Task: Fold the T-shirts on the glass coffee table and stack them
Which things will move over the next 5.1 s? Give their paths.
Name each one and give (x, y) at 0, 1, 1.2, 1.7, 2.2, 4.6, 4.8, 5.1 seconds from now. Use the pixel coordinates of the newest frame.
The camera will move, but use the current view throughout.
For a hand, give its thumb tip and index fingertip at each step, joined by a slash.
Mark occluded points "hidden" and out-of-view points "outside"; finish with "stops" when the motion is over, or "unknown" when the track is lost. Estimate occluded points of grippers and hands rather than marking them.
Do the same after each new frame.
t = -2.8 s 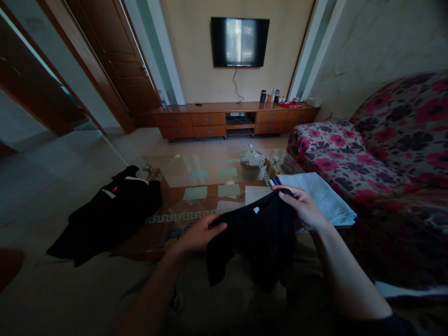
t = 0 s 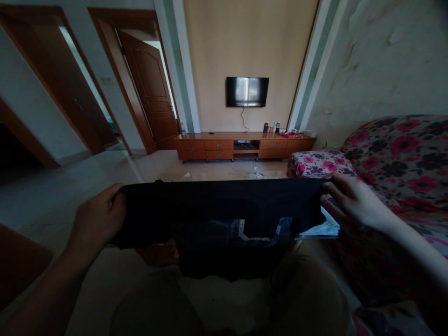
black T-shirt with patterned chest band: (227, 229) (231, 208) (231, 205) (230, 218) stops
left hand: (125, 196)/(134, 194) (175, 171)/(175, 171) (185, 171)/(185, 172) (203, 192)/(202, 186) (219, 195)/(219, 190) unknown

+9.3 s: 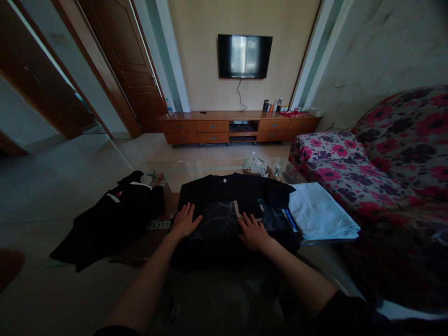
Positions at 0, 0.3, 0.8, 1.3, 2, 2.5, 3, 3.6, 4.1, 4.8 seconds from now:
right hand: (241, 236)/(238, 219) (240, 237)/(238, 219) (275, 199)/(282, 190) (282, 191)/(282, 191) (277, 192)/(295, 195) (274, 196)/(279, 196) (279, 190)/(281, 185) (255, 208)/(254, 191) (250, 201)/(255, 196) (244, 190)/(245, 190)

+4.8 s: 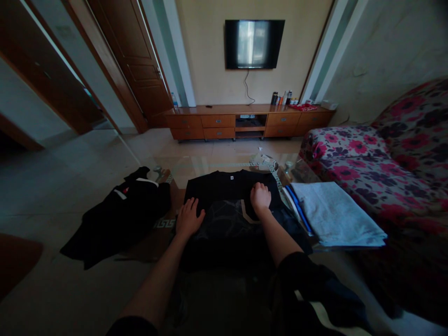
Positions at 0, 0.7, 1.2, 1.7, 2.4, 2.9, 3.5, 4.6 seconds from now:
right hand: (254, 189)/(255, 189) (250, 186)/(249, 188) (261, 192)/(269, 185) (259, 193)/(265, 186) (246, 196)/(249, 187) (258, 184)/(265, 178) (262, 187)/(269, 182) (270, 218)/(276, 206)

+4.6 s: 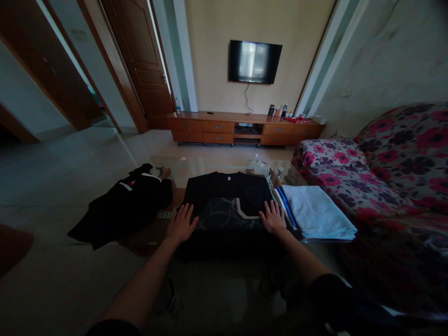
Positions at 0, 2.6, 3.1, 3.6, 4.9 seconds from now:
black T-shirt with patterned chest band: (229, 218) (229, 220) (229, 219) (230, 222) (231, 209)
left hand: (196, 218)/(192, 207) (172, 260)/(162, 262) (171, 262)/(164, 263) (170, 237)/(172, 232) (169, 217)/(169, 218)
right hand: (261, 212)/(267, 203) (283, 256)/(292, 261) (280, 262)/(290, 265) (291, 223)/(292, 226) (294, 211)/(292, 210)

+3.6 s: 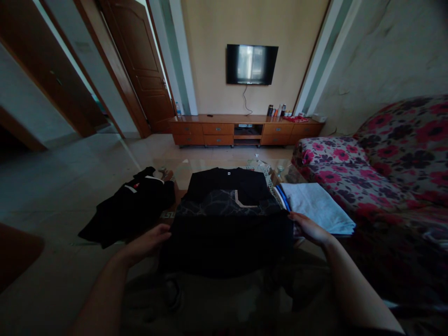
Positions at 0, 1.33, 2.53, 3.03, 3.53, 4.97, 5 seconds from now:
black T-shirt with patterned chest band: (230, 218) (230, 206) (226, 227) (228, 214) (228, 210) stops
left hand: (173, 233)/(175, 229) (172, 215)/(172, 216) (129, 261)/(131, 254) (175, 207)/(172, 206) (182, 199)/(180, 201) (181, 212)/(185, 201) (181, 212)/(185, 201)
right hand: (288, 218)/(289, 221) (291, 206)/(289, 205) (317, 251)/(310, 248) (281, 205)/(281, 210) (276, 198)/(278, 200) (276, 210)/(271, 200) (276, 210)/(271, 200)

